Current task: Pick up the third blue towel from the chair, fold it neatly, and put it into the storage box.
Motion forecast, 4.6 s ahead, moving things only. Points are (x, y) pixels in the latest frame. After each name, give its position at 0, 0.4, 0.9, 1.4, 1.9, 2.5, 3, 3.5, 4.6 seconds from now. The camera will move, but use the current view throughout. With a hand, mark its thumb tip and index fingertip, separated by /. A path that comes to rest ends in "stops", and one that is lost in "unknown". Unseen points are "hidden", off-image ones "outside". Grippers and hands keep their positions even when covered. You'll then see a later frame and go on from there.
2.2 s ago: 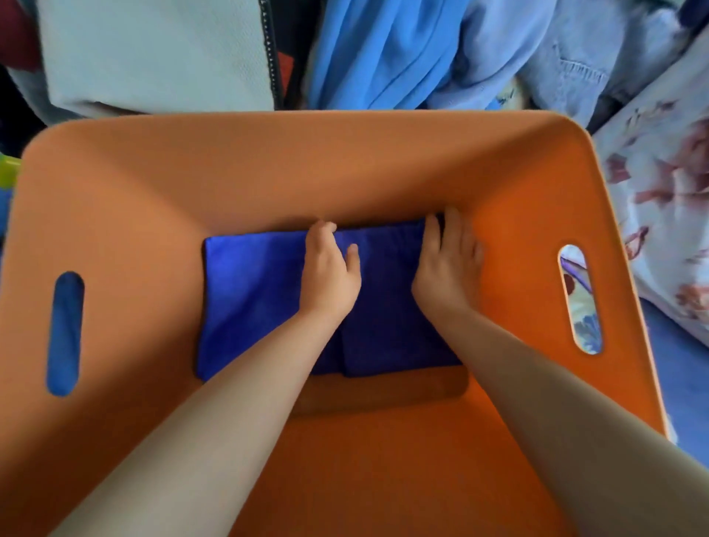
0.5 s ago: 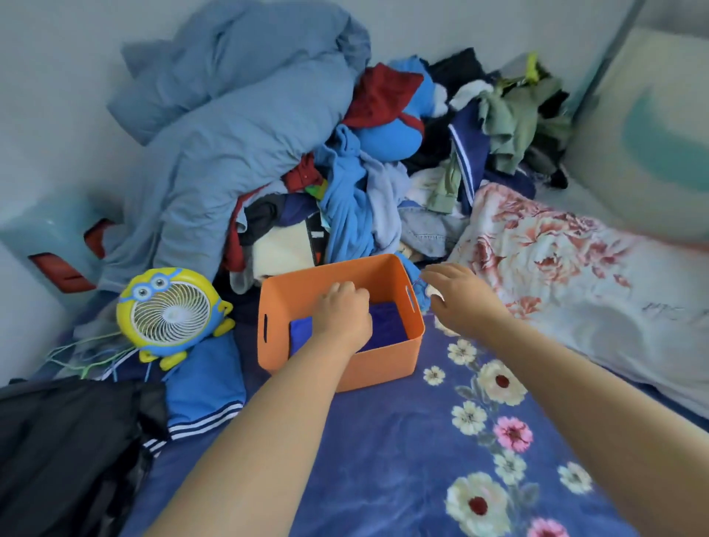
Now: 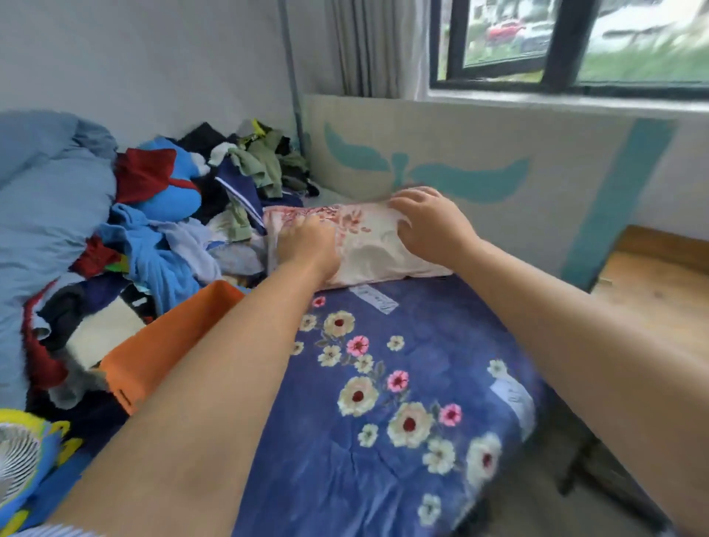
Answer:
left hand: (324, 240)/(321, 229) outside outside outside outside outside outside outside outside
right hand: (400, 219)/(389, 205) outside unknown

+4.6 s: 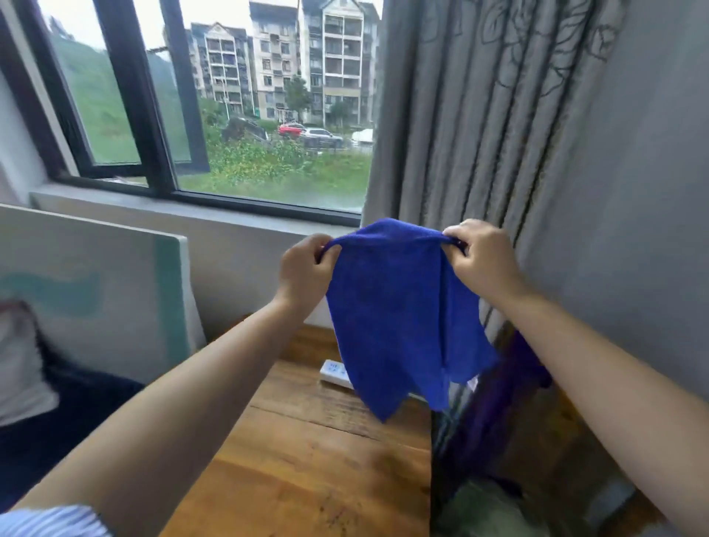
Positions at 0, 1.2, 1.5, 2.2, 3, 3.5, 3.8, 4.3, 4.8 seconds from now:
blue towel: (399, 310) (165, 396) (214, 440) (222, 462) (208, 439) (224, 321) (229, 289) (237, 403) (227, 457)
left hand: (330, 245)/(335, 249) (152, 343)/(154, 347) (181, 441)/(183, 450) (162, 399)/(155, 404) (166, 364)/(162, 364) (179, 245)/(175, 246) (162, 243)/(158, 246) (150, 397)/(150, 401) (89, 480)/(92, 473)
right hand: (447, 243)/(442, 246) (233, 329)/(228, 330) (286, 413)/(291, 405) (244, 466)/(263, 469) (258, 427)/(255, 424) (270, 266)/(268, 269) (276, 266)/(267, 266) (260, 434)/(256, 434) outside

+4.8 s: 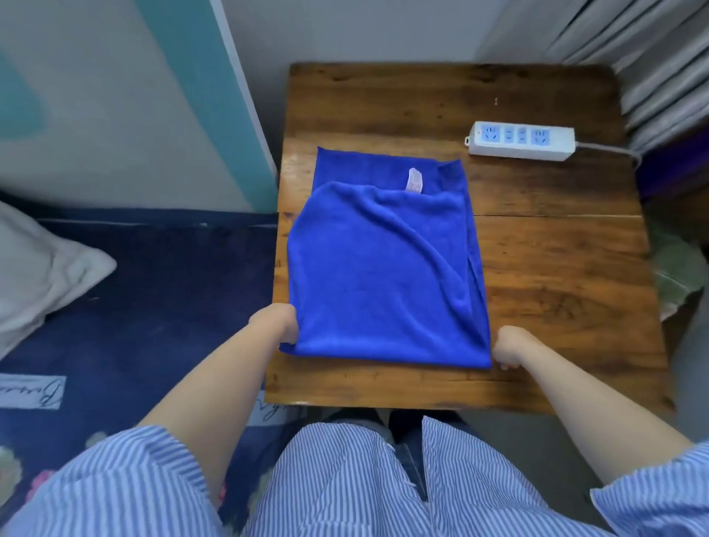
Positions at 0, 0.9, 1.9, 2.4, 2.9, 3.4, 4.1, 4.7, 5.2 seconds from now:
blue towel: (385, 266) (392, 261) (395, 263) (398, 254) (399, 257) (402, 247) (402, 242) (412, 223) (478, 16)
left hand: (284, 341)/(287, 337) (340, 170)/(340, 173) (334, 219)/(328, 217) (310, 182)/(304, 181) (323, 166)/(328, 176) (334, 142)/(327, 149) (324, 143)/(320, 148) (298, 91)/(298, 94) outside
right hand: (500, 353)/(499, 367) (448, 199)/(445, 203) (464, 179)/(459, 172) (465, 187)/(458, 191) (486, 185)/(480, 188) (492, 163)/(487, 165) (492, 158)/(495, 160) (555, 117)/(566, 116) outside

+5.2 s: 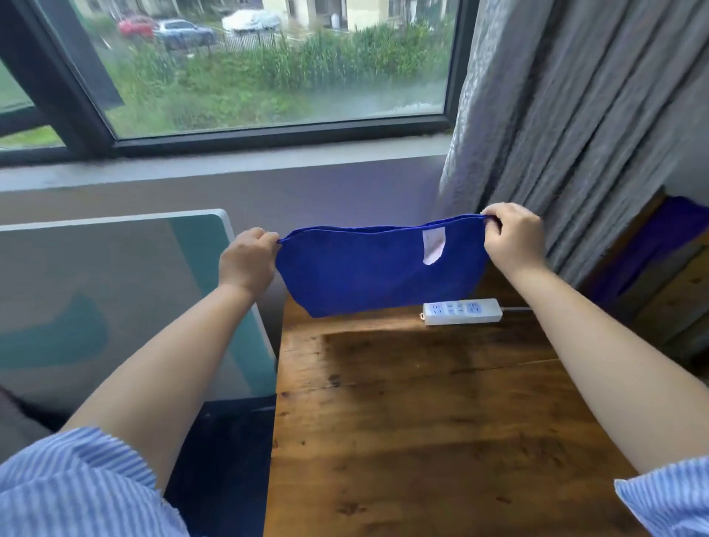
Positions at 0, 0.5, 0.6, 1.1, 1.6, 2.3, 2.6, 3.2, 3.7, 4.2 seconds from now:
blue towel: (384, 268) (379, 321) (377, 331) (357, 304) (368, 421) (373, 452) (376, 451) (382, 461) stops
left hand: (266, 245)/(265, 248) (251, 259)/(255, 256) (244, 266)/(250, 263) (242, 285)/(250, 284) (276, 456)/(275, 455) outside (320, 475)/(318, 480) (353, 383)/(344, 360) (324, 380)/(296, 362) (353, 473)/(343, 448)
right hand: (494, 216)/(485, 215) (489, 229)/(479, 224) (482, 234)/(472, 231) (474, 264)/(466, 259) (471, 430)/(471, 439) (482, 536)/outside (427, 443)/(428, 454) (364, 381)/(364, 363) (417, 362)/(422, 341) (430, 472)/(431, 466)

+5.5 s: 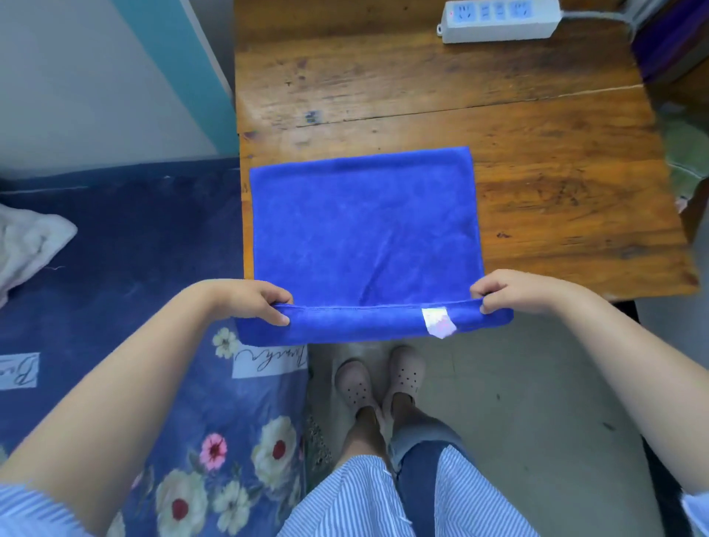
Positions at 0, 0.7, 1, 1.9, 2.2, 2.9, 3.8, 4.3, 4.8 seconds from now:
blue towel: (369, 249) (366, 239) (367, 242) (365, 245) (366, 243) (364, 246) (384, 235) (408, 226) (382, 241)
left hand: (291, 328)/(282, 327) (257, 197)/(259, 205) (261, 191)/(262, 207) (327, 246)/(303, 253) (330, 248)/(305, 227) (338, 268)/(318, 236) (416, 246)/(398, 205) (417, 239)/(400, 200) (331, 204)/(341, 207)
right hand: (480, 316)/(494, 309) (461, 178)/(459, 179) (456, 175)/(451, 182) (397, 230)/(398, 227) (387, 246)/(391, 211) (435, 271)/(435, 239) (495, 234)/(490, 232) (498, 202)/(499, 210) (414, 207)/(409, 200)

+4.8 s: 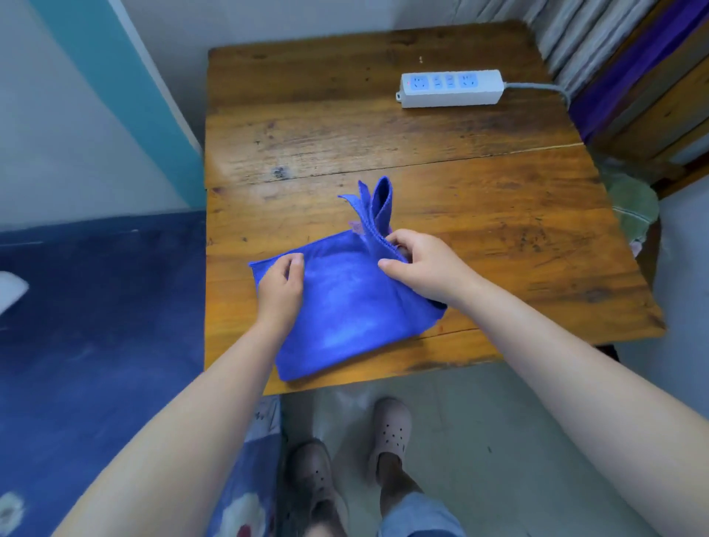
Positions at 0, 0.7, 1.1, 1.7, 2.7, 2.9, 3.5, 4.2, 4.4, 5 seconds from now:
blue towel: (349, 293) (352, 289) (352, 290) (336, 299) (314, 298) (317, 298) (312, 302) (311, 298) (309, 296) outside
left hand: (296, 256)/(308, 258) (335, 228)/(334, 211) (355, 247)/(359, 255) (265, 246)/(286, 264) (254, 262)/(257, 265) (248, 263)/(244, 250) (292, 317)/(278, 281) (333, 409)/(310, 349) (319, 402)/(302, 351) outside
right hand: (377, 259)/(373, 251) (410, 260)/(397, 255) (402, 264)/(389, 258) (316, 295)/(311, 287) (291, 375)/(294, 372) (278, 382)/(290, 378) (316, 278)/(319, 244) (365, 325)/(361, 328) (368, 328)/(362, 333) outside

